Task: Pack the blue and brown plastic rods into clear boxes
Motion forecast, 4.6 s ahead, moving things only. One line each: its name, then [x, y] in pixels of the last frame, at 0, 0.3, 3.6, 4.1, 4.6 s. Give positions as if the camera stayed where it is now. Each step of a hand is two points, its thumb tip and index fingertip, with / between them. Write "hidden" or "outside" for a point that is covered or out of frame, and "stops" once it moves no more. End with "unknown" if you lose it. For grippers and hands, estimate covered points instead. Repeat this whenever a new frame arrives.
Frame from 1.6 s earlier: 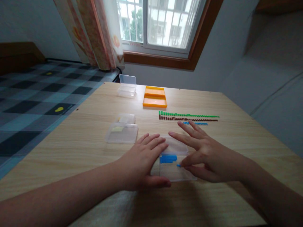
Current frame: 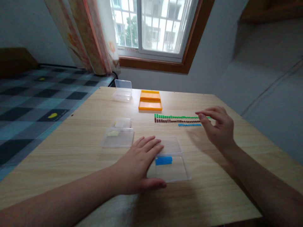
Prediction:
right hand: [200, 114]/[195, 115] [203, 111]/[199, 110] [190, 117]/[186, 117] [194, 115]/[189, 114] [193, 119]/[189, 119]

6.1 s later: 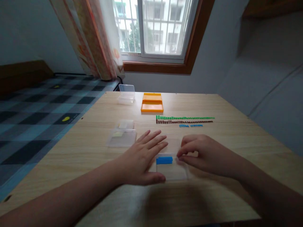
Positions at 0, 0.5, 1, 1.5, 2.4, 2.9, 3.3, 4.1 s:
right hand: [181, 155]/[178, 160] [181, 163]/[178, 168] [181, 163]/[179, 169] [184, 166]/[183, 173] [183, 165]/[187, 174] [182, 165]/[186, 174] [184, 150]/[181, 154] [184, 131]/[179, 128]

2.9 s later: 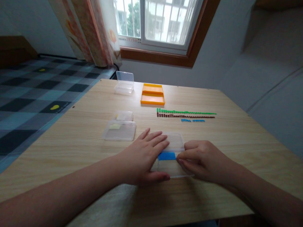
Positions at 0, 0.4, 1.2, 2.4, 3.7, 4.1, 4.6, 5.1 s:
right hand: [183, 160]/[186, 169] [185, 145]/[182, 150] [184, 126]/[179, 122] [186, 136]/[183, 139] [190, 159]/[174, 157] [189, 160]/[175, 159] stops

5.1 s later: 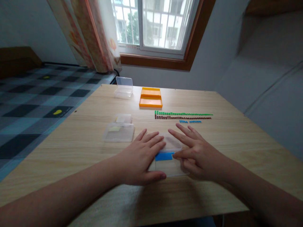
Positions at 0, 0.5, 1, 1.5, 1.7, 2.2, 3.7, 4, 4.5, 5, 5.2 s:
small blue plastic rod: [180, 122] [180, 122] [180, 122] [181, 126] [182, 127] [185, 133] [176, 158] [174, 156] stops
right hand: [185, 160]/[172, 160] [190, 154]/[175, 156] [187, 126]/[181, 119] [184, 128]/[179, 124] [184, 129]/[180, 127] [186, 134]/[183, 134] [184, 158]/[176, 163] [182, 157]/[174, 160] [182, 157]/[175, 160] stops

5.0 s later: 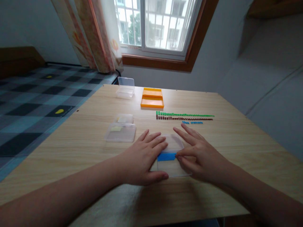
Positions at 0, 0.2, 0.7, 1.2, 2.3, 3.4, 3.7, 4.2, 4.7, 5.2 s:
small blue plastic rod: [183, 122] [183, 122] [183, 122] [183, 126] [178, 165] [176, 157] [176, 157] [175, 157] hidden hidden
right hand: [181, 157]/[176, 160] [181, 157]/[176, 160] [194, 126]/[188, 123] [187, 129]/[182, 127] [181, 165]/[176, 166] [183, 159]/[176, 161] [183, 158]/[176, 161] [182, 157]/[175, 159] [194, 126]/[187, 124] [188, 127]/[184, 124]

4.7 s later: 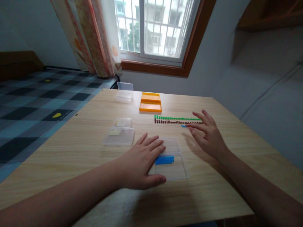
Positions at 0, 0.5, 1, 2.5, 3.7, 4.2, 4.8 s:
small blue plastic rod: [182, 126] [182, 127] hidden [176, 162] [179, 168] [176, 167] [175, 161]
right hand: [191, 130]/[185, 128] [186, 131]/[181, 128] [183, 141]/[182, 142] [179, 162]/[174, 162] [186, 166]/[177, 170] [187, 164]/[176, 168] [185, 162]/[176, 166]

